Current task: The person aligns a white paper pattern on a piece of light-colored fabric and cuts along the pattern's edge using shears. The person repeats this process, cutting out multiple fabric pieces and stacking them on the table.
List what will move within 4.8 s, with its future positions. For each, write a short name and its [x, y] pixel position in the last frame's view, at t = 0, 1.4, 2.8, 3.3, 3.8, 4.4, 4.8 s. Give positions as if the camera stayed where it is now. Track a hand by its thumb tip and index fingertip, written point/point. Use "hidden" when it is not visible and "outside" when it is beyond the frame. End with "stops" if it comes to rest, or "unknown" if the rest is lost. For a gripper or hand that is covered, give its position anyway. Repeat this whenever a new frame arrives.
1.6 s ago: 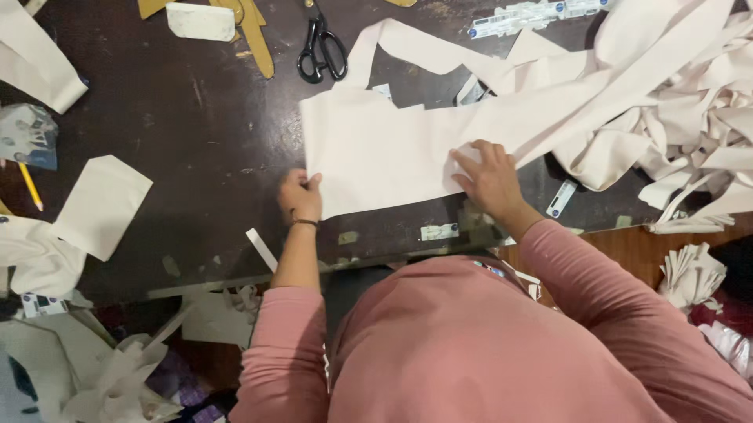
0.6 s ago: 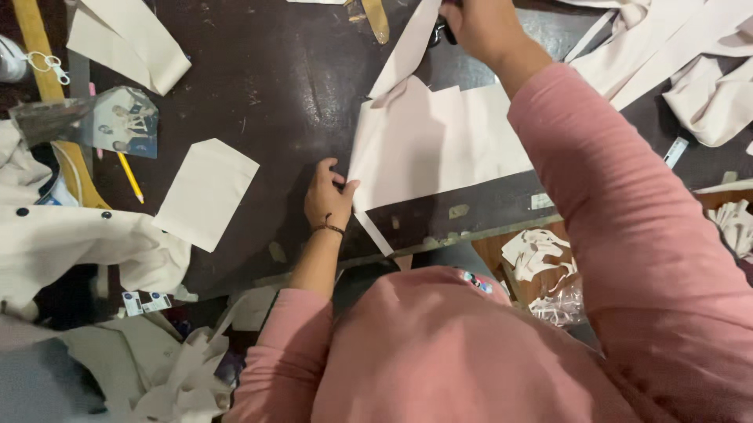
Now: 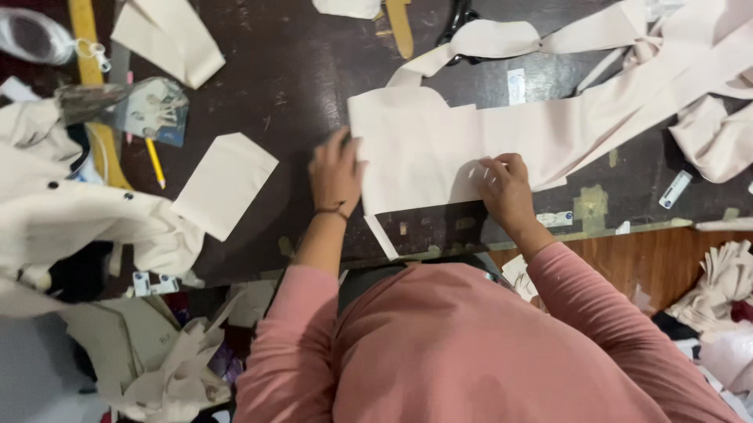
white pocket-shaped pattern piece: [226, 186] [248, 177] [416, 172] [411, 168] [416, 168] [415, 171] [408, 175]
left hand: [357, 161]/[352, 139] [230, 218]/[222, 205] [351, 181]/[343, 177] [360, 190]/[350, 186] [366, 199]/[356, 193] [355, 197]/[343, 188] [351, 149]/[330, 137]
right hand: [484, 180]/[483, 162] [390, 221]/[392, 213] [495, 168]/[498, 165] [460, 190]/[467, 187] [463, 190]/[467, 186] [475, 176]/[481, 173] [462, 151]/[465, 150]

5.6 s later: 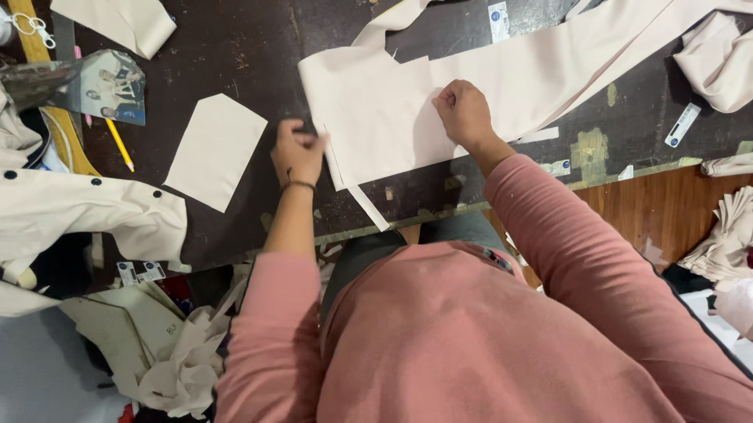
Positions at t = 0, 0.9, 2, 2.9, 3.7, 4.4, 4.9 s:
long pale fabric piece: [494, 88] [479, 94] [484, 94] [483, 89] [479, 90] [489, 85] [464, 101]
small white fabric strip: [369, 208] [352, 234] stops
left hand: [325, 139]/[303, 126] [339, 237]/[338, 228] [338, 187]/[326, 178] [349, 180]/[341, 180] [348, 181]/[341, 180] [350, 180]/[336, 152] [365, 195]/[369, 173]
right hand: [439, 101]/[444, 103] [446, 159]/[452, 159] [451, 157]/[456, 154] [444, 153]/[451, 148] [445, 154]/[451, 149] [450, 140]/[454, 136] outside

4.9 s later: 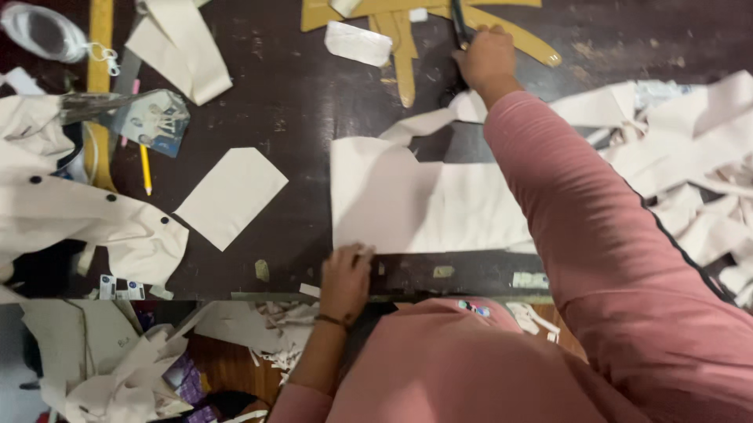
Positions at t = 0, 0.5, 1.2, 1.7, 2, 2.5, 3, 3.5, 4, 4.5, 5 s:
long pale fabric piece: [471, 206] [495, 212] [495, 212] [490, 211] [484, 207] [483, 205] [484, 207] [496, 210] [500, 210] [503, 207] [508, 209]
black tailor's shears: [461, 33] [455, 127] [444, 284] [470, 334] [467, 332] [467, 331] [466, 332] [455, 309] [451, 300] [454, 295] [457, 282]
white pocket-shaped pattern piece: [391, 221] [398, 223] [398, 223] [404, 227] [393, 222] [391, 219] [390, 221] [408, 231] stops
left hand: [363, 267]/[372, 249] [382, 246]/[383, 243] [448, 289]/[451, 292] [366, 225]/[369, 219] [348, 237]/[339, 234] [348, 230]/[339, 228] [347, 232]/[338, 227] [403, 250]/[417, 228] [405, 250]/[424, 224] stops

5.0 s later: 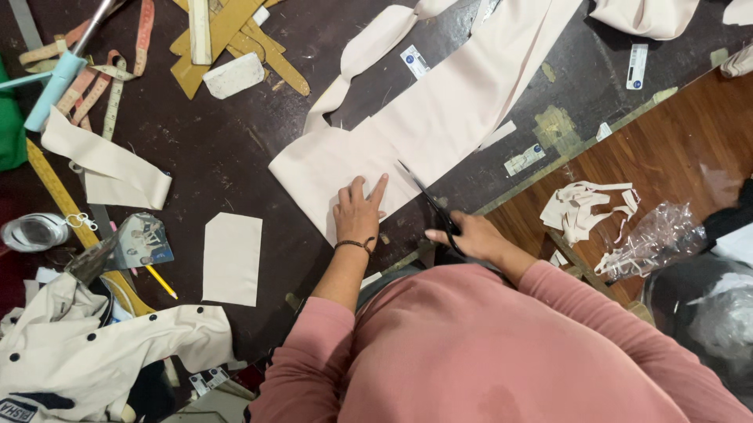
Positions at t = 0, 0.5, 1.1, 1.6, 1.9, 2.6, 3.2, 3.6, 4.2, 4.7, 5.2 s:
long pale fabric piece: [435, 118] [432, 119] [439, 106] [435, 100] [435, 101] [409, 105] [434, 137] [435, 137] [428, 134] [421, 143] [425, 146]
black tailor's shears: [438, 209] [433, 202] [438, 163] [430, 161] [430, 158] [410, 135] [395, 144] [379, 153] [368, 157] [345, 178] [344, 178]
white pocket-shaped pattern piece: [371, 190] [371, 192] [368, 196] [367, 196] [363, 197] [354, 201] [352, 203] [349, 204] [349, 203] [345, 206] [351, 204]
left hand: [383, 212]/[384, 178] [383, 212]/[384, 177] [374, 212]/[383, 181] [376, 215]/[383, 181] [375, 216]/[382, 180] [375, 208]/[381, 181] [372, 206]/[372, 182] [370, 204]/[370, 182] [374, 208]/[372, 183] [374, 198]/[366, 185] [376, 207]/[372, 186]
right hand: [427, 234]/[452, 238] [422, 223]/[446, 227] [443, 195]/[466, 182] [439, 189]/[462, 175] [441, 183]/[464, 171] [439, 139]/[429, 129] [424, 150]/[418, 132] [407, 163]/[408, 141] [393, 169]/[395, 147] [367, 194]/[375, 167] [363, 178]/[362, 169]

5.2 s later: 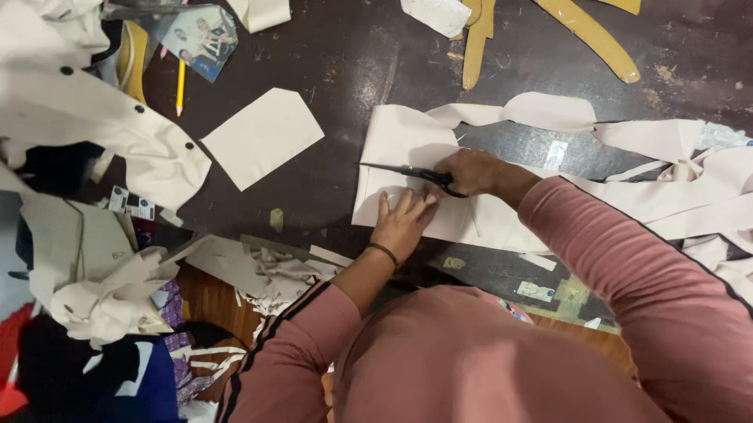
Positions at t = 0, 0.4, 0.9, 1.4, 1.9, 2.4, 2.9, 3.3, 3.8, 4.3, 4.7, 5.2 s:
long pale fabric piece: [506, 221] [539, 203] [539, 203] [539, 203] [539, 203] [539, 203] [539, 203] [539, 203] [539, 203] [539, 203] [545, 200] [569, 193]
black tailor's shears: [421, 174] [450, 214] [371, 268] [362, 261] [365, 251] [366, 232] [369, 247] [426, 273] [428, 272] [466, 268] [569, 303] [633, 271]
white pocket-shaped pattern piece: [412, 202] [407, 203] [420, 207] [416, 208] [414, 206] [414, 207] [414, 202] [421, 206] [297, 161] [255, 143] stops
narrow folded fabric offcut: hidden hidden [366, 189] [364, 190] [362, 192] [361, 193] [343, 231] [329, 236] stops
left hand: [420, 219]/[434, 202] [376, 201]/[375, 194] [360, 215]/[355, 197] [357, 217]/[352, 193] [356, 215]/[352, 189] [354, 213]/[350, 188] [340, 242]/[343, 224] [381, 186]/[369, 171] [250, 162]/[241, 148] [372, 178]/[383, 182] [462, 169]/[474, 164] [478, 240]/[484, 222]
right hand: [437, 191]/[440, 181] [442, 245]/[454, 239] [353, 296]/[356, 303] [334, 280]/[340, 287] [338, 267]/[349, 276] [342, 245]/[351, 263] [343, 272]/[368, 277] [402, 296]/[418, 311] [403, 293]/[420, 308] [440, 285]/[452, 305] [548, 308]/[550, 328] [618, 283]/[633, 295]

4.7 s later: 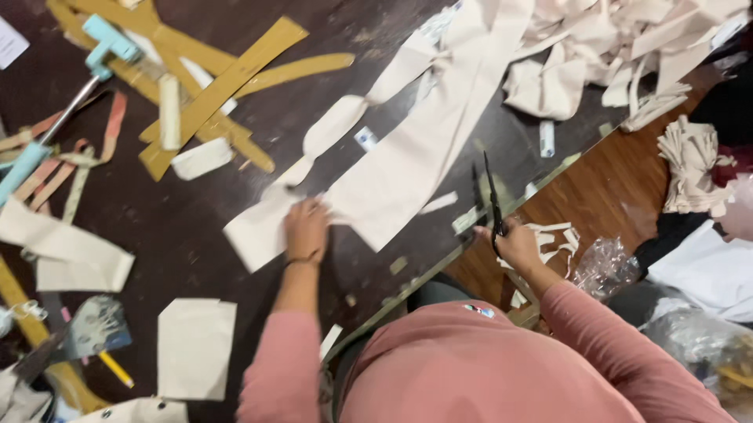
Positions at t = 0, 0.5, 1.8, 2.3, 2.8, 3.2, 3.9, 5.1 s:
long pale fabric piece: [400, 170] [409, 151] [308, 79] [381, 188] [384, 195] [386, 204] [370, 209] [348, 223]
black tailor's shears: [494, 206] [500, 144] [495, 165] [495, 165] [495, 165] [505, 166] [366, 309] [268, 323]
left hand: [323, 219]/[326, 208] [386, 243]/[375, 229] [93, 292]/[59, 307] [289, 309]/[290, 303] [235, 245]/[215, 255] [207, 288]/[203, 290] [227, 266]/[220, 267] [210, 311]/[187, 289]
right hand: [477, 229]/[499, 237] [493, 166]/[512, 159] outside [519, 105]/[504, 102] [480, 172]/[482, 169] [498, 175]/[516, 167] [378, 325]/[382, 339] [258, 343]/[284, 347]

